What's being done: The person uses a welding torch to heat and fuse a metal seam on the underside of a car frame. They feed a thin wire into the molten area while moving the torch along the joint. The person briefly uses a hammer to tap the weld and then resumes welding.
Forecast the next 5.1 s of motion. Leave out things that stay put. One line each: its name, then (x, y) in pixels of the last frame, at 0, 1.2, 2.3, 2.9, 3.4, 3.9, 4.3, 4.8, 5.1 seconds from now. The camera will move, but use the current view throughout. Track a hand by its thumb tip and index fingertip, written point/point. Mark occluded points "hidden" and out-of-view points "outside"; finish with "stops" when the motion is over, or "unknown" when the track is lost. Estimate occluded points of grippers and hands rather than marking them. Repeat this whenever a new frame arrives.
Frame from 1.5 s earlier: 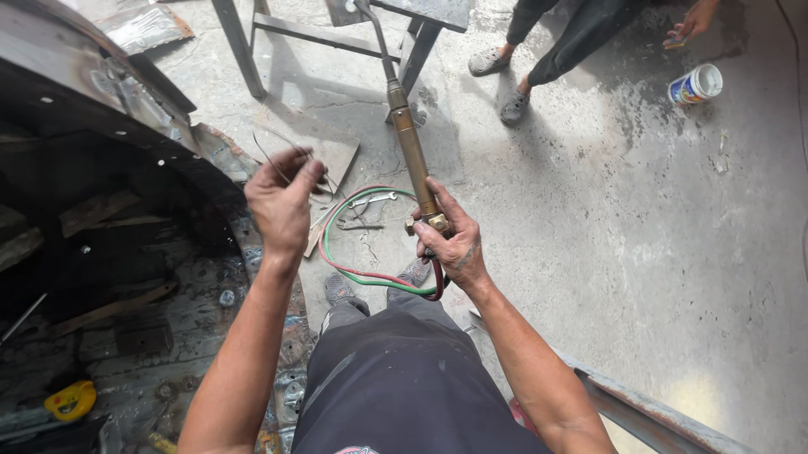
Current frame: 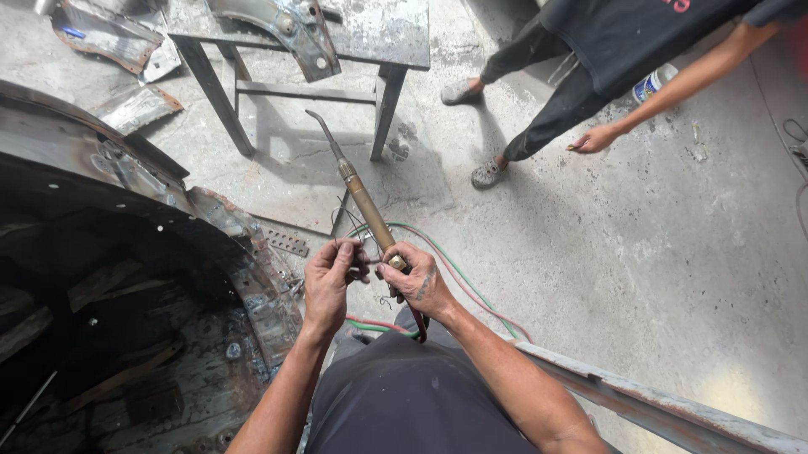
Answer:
brass welding torch with hoses: (367, 208) (375, 210) (371, 216) (405, 204) (377, 225) (377, 233) (414, 218) (405, 231) (401, 234)
thin bent filler wire: (359, 247) (394, 244) (396, 243) (345, 278) (380, 277) (254, 327) (156, 366) (194, 386) (213, 396)
left hand: (349, 245)/(361, 245) (382, 263)/(386, 249) (369, 270)/(383, 242) (301, 306)/(312, 296) (386, 290)/(377, 273) (335, 276)/(331, 259) (181, 356)/(180, 336) (221, 377)/(233, 373) (221, 391)/(247, 385)
right hand: (380, 267)/(384, 266) (391, 256)/(391, 259) (389, 262)/(392, 262) (413, 259)/(417, 254) (396, 276)/(401, 268) (397, 280)/(397, 264) (437, 262)/(431, 250) (438, 272)/(430, 260) (432, 272)/(425, 263)

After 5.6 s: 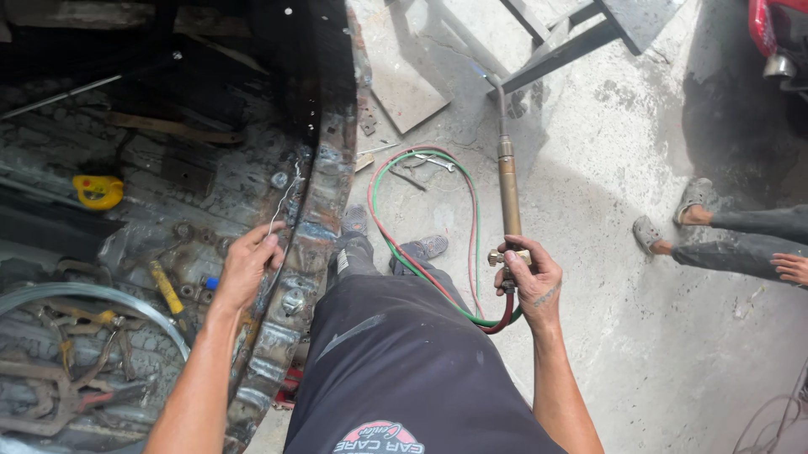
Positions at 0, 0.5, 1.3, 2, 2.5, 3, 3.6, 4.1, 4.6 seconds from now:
brass welding torch with hoses: (510, 198) (533, 209) (528, 233) (559, 215) (568, 207) (533, 206) (542, 213) (558, 218) (553, 216)
thin bent filler wire: (276, 214) (259, 225) (277, 203) (276, 216) (261, 239) (252, 249) (245, 181) (215, 201) (194, 182)
left hand: (276, 238)/(285, 227) (252, 253)/(261, 243) (266, 232)/(270, 223) (261, 245)/(266, 239) (255, 275)/(256, 268) (250, 284)/(254, 281) (239, 193)/(246, 193) (213, 223)/(221, 224) (196, 173)/(202, 170)
right hand: (509, 255)/(506, 240) (526, 260)/(529, 240) (514, 287)/(527, 261) (551, 270)/(561, 241) (571, 269)/(577, 234) (540, 273)/(545, 236) (538, 284)/(555, 246) (557, 292)/(573, 247) (562, 297)/(580, 253)

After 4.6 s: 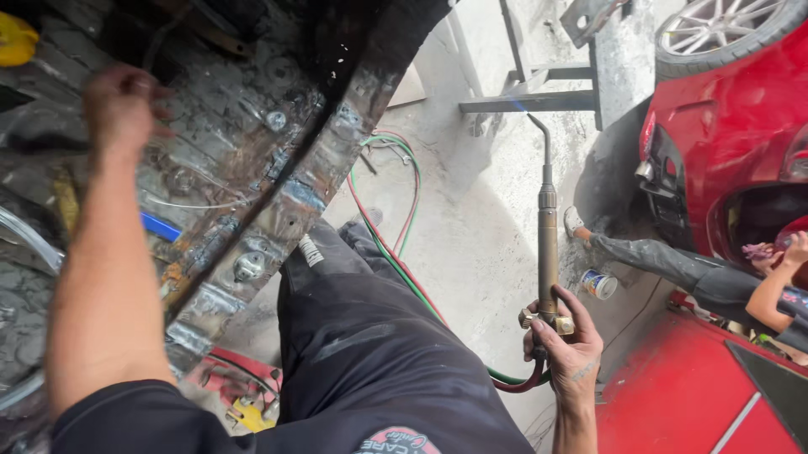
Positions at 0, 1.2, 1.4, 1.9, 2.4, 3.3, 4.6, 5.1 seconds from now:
brass welding torch with hoses: (548, 252) (535, 238) (535, 243) (539, 250) (538, 246) (527, 265) (514, 232) (489, 227)
thin bent filler wire: (149, 76) (89, 73) (89, 73) (89, 73) (89, 73) (111, 49) (125, 231) (222, 236)
hammer with yellow and black handle: (66, 208) (74, 201) (93, 154) (49, 40) (51, 98) stops
left hand: (151, 64)/(160, 63) (101, 208)/(74, 199) (117, 167)/(98, 164) (59, 34)/(19, 19) (19, 125)/(16, 112) (119, 86)/(102, 75) (110, 246)/(109, 239) (189, 261)/(180, 253)
right hand: (540, 324)/(558, 290) (528, 308)/(544, 271) (524, 311)/(540, 276) (525, 318)/(543, 284) (519, 315)/(538, 281) (516, 328)/(534, 294) (520, 299)/(527, 257) (503, 294)/(504, 249)

